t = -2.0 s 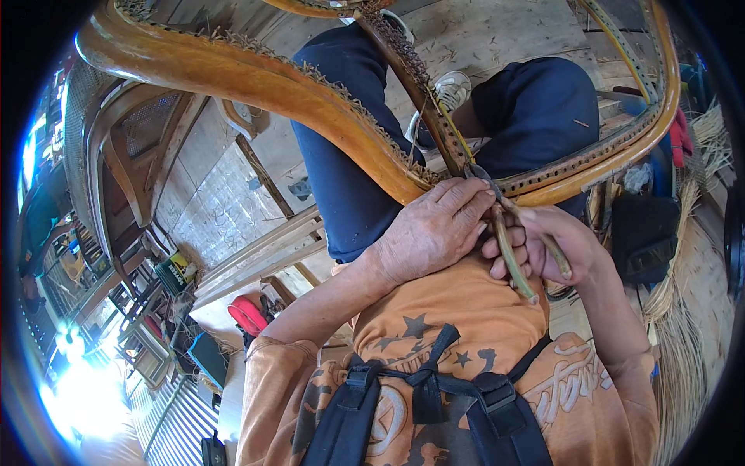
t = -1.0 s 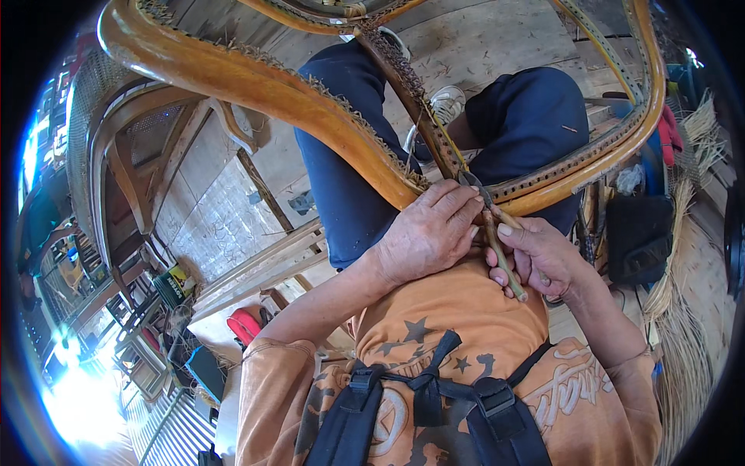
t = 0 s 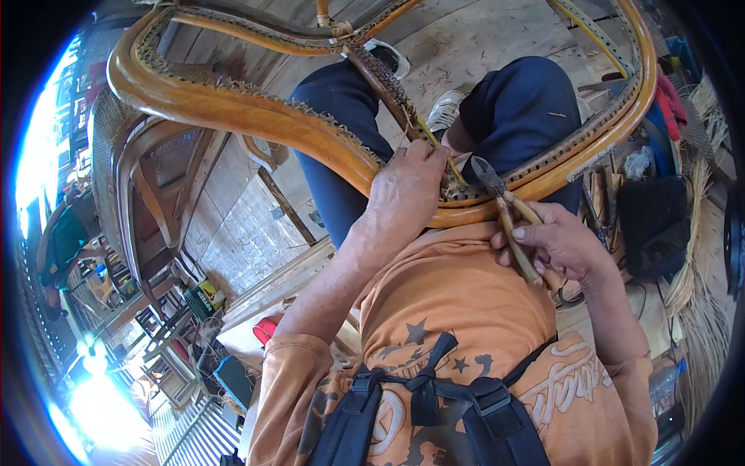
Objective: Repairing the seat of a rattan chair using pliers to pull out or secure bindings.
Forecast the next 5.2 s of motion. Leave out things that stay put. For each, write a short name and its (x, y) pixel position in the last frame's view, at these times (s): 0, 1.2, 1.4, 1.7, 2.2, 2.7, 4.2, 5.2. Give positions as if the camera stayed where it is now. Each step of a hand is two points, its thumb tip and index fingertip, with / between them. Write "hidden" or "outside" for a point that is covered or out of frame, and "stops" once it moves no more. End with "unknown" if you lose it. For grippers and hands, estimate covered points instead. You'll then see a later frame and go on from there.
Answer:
pliers with tan handles: (503, 198) (486, 202) (486, 201) (486, 202) (481, 201) (481, 201) (427, 158) (452, 93)
rattan chair frame: (353, 48) (352, 48) (354, 47) (355, 49) (352, 48) (354, 47) (333, 50) (333, 50)
left hand: (434, 172)/(444, 154) (472, 229)/(479, 202) (468, 227)/(479, 201) (463, 223)/(476, 198) (413, 217)/(423, 197) (354, 198)/(339, 171) (385, 147)/(397, 124) (348, 141)/(373, 110)
right hand: (518, 225)/(503, 212) (517, 230)/(496, 236) (515, 222)/(495, 232) (504, 218)/(499, 242) (501, 214)/(490, 233) (507, 217)/(487, 231) (449, 161)/(426, 178) (475, 107)/(468, 101)

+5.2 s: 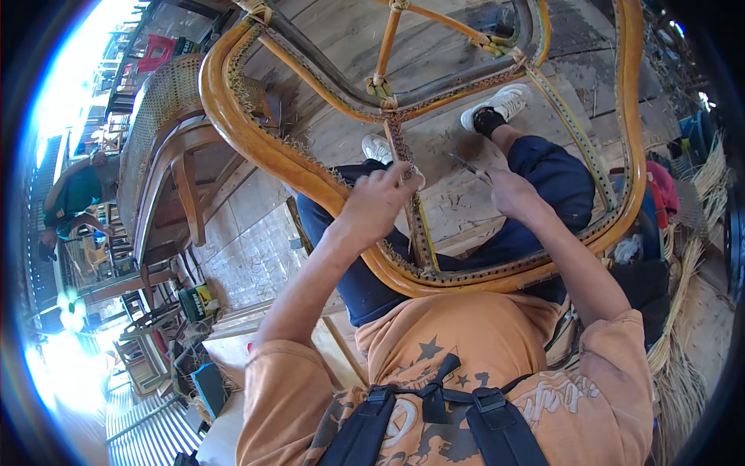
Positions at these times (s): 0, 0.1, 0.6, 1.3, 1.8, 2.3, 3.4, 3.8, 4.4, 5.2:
pliers with tan handles: (480, 175) (474, 180) (457, 199) (447, 207) (451, 205) (459, 203) (466, 200) (453, 208) (471, 199) (483, 201)
left hand: (391, 201)/(417, 181) (404, 212)/(426, 198) (407, 205)/(412, 200) (412, 205)/(413, 200) (421, 199)/(419, 195) (421, 195)/(423, 192) (413, 211)/(401, 205) (413, 205)/(406, 203) (411, 193)/(396, 164) (408, 212)/(423, 196)
right hand: (496, 190)/(491, 184) (493, 193)/(488, 186) (481, 203)/(472, 190) (469, 209)/(461, 189) (471, 208)/(464, 196) (481, 208)/(469, 195) (487, 206)/(484, 194) (467, 213)/(469, 196) (482, 217)/(475, 205) (514, 217)/(501, 195)

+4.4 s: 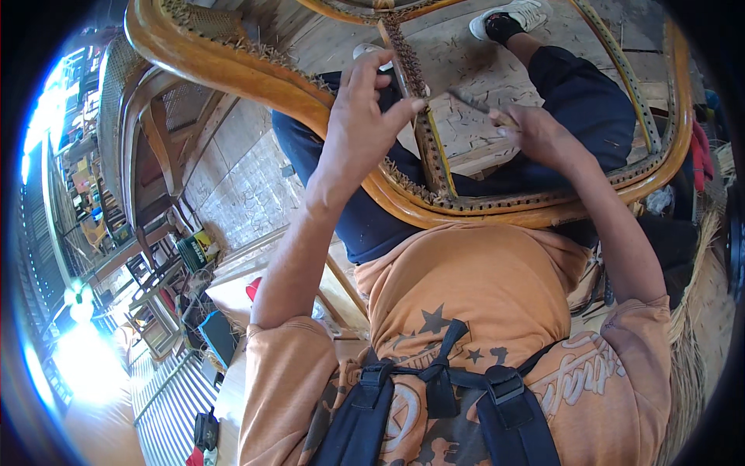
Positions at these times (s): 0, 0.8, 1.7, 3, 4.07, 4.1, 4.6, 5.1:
pliers with tan handles: (489, 112) (505, 115) (487, 118) (457, 115) (461, 113) (461, 114) (469, 110) (469, 109)
left hand: (415, 99)/(393, 64) (412, 124)/(430, 104) (444, 95)/(440, 90) (408, 106)/(423, 100) (416, 102)/(422, 101) (418, 101)/(423, 101) (423, 97)/(426, 98) (423, 97)/(426, 97)
right hand: (504, 134)/(494, 119) (543, 138)/(527, 110) (518, 130)/(509, 108) (484, 120)/(472, 97) (483, 118)/(478, 104) (483, 118)/(479, 105) (478, 113)/(483, 103) (480, 110)/(481, 103)

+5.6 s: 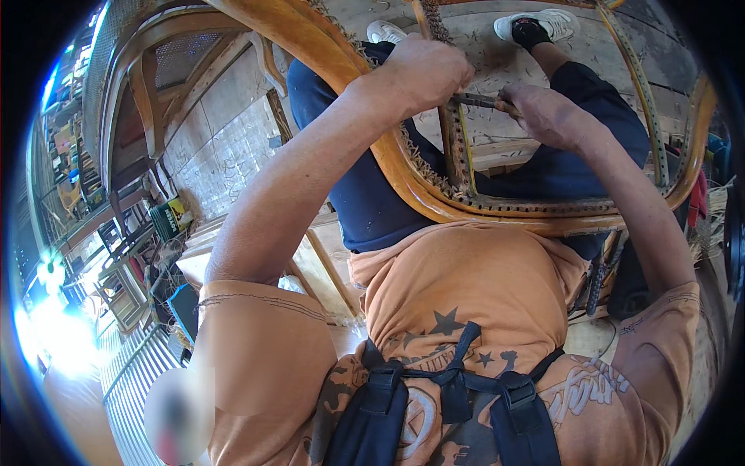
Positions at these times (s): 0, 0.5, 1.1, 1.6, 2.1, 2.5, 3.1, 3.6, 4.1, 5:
pliers with tan handles: (494, 103) (518, 104) (546, 135) (506, 146) (472, 149) (470, 144) (469, 128) (473, 133) (476, 144) (477, 145)
left hand: (454, 77)/(456, 75) (473, 51)/(466, 43) (457, 111)/(457, 110) (444, 97)/(452, 94) (440, 97)/(451, 92) (447, 98)/(454, 94) (461, 175)/(478, 141) (457, 175)/(478, 143) (442, 173)/(463, 147) (452, 179)/(466, 150)
right hand: (506, 109)/(509, 103) (541, 115)/(534, 104) (545, 138)/(537, 134) (503, 154)/(486, 148) (479, 176)/(460, 168) (478, 161)/(456, 167) (491, 155)/(461, 166) (486, 148)/(471, 174) (483, 152)/(472, 172) (479, 160)/(468, 174)

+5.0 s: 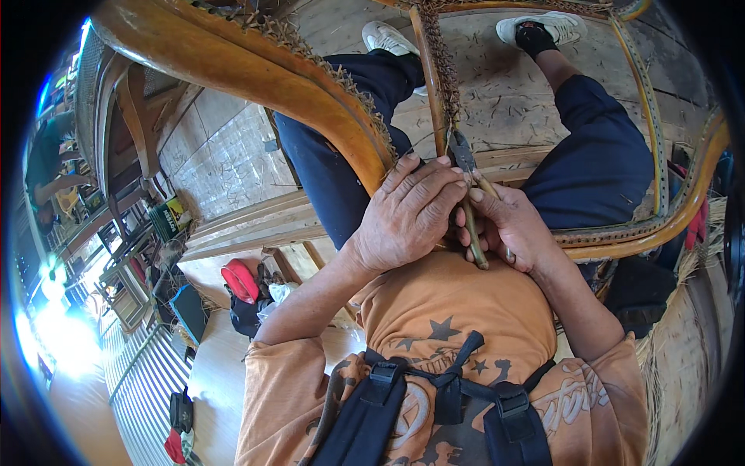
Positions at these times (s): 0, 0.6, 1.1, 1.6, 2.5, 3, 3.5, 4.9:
pliers with tan handles: (470, 174) (471, 173) (471, 174) (517, 174) (530, 166) (573, 177) hidden (567, 122)
rattan chair frame: (423, 7) (421, 7) (421, 10) (422, 6) (405, 7) (426, 6) (426, 6) (423, 13)
left hand: (443, 210)/(458, 184) (443, 211)/(459, 185) (441, 206)/(460, 189) (446, 218)/(462, 196) (464, 193)/(442, 147) outside/(573, 414) unknown
right hand: (472, 190)/(460, 203) (470, 191)/(459, 205) (470, 192)/(458, 205) (522, 204)/(505, 196) (537, 194)/(529, 174) (558, 192)/(566, 187) (581, 150)/(557, 145) (555, 131)/(558, 112)

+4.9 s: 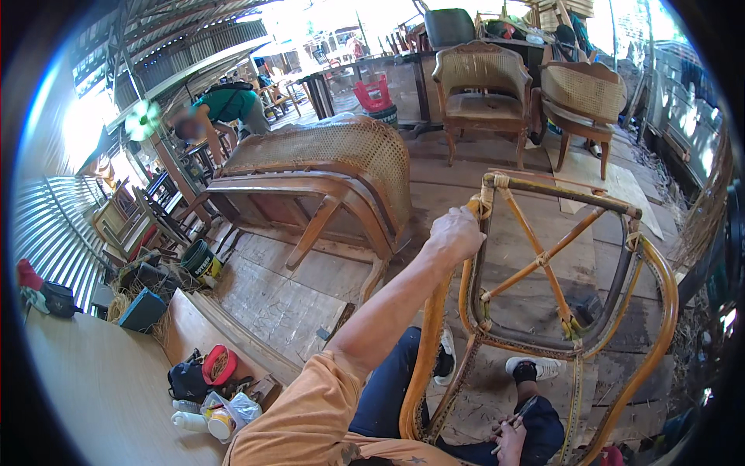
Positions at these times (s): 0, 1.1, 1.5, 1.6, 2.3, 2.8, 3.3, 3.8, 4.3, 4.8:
pliers with tan handles: (516, 419) (514, 420) (510, 418) (511, 419) (515, 419) (491, 435) (477, 425) (449, 423) stops
left hand: (482, 236)/(459, 216) (473, 219)/(469, 223) (471, 220)/(467, 220) (469, 220)/(465, 218) (474, 220)/(473, 219) (461, 222)/(453, 207) (463, 222)/(444, 206) (467, 219)/(452, 200) (468, 222)/(454, 204) (473, 224)/(453, 206)
right hand: (505, 422)/(513, 414) (500, 424)/(511, 416) (500, 423)/(510, 415) (499, 423)/(508, 415) (527, 415)/(507, 415) (507, 418)/(499, 422) (474, 421)/(464, 429) (444, 435)/(437, 429) (444, 436)/(433, 431) (449, 428)/(437, 432)

